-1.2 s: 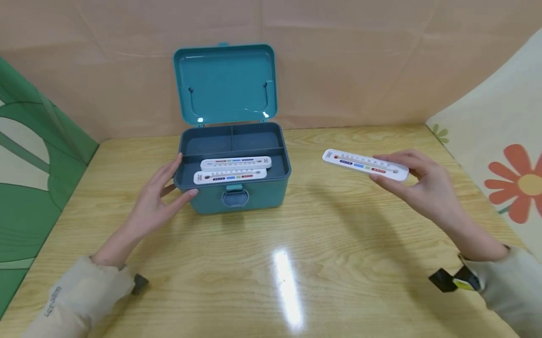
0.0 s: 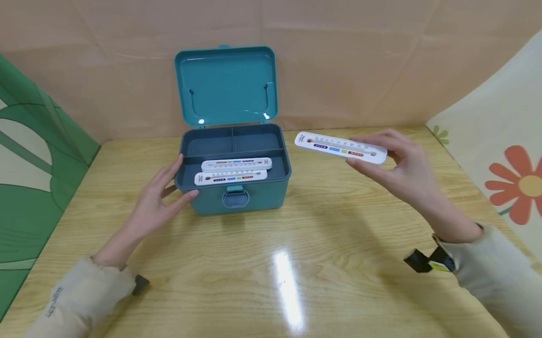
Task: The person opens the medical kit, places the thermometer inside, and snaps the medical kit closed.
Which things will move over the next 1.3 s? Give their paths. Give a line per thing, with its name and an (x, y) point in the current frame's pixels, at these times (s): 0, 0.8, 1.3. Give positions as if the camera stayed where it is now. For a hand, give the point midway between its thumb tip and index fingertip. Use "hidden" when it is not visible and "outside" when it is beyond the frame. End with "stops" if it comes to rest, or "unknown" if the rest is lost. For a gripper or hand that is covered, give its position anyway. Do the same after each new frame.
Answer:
white thermometer: (340, 147) (310, 146) hidden
right hand: (363, 152) (333, 148) unknown

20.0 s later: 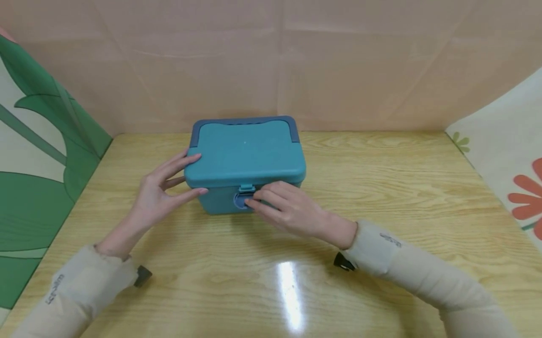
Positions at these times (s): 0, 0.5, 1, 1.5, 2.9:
right hand: (259, 207) (259, 207) (258, 202) (261, 194) unknown

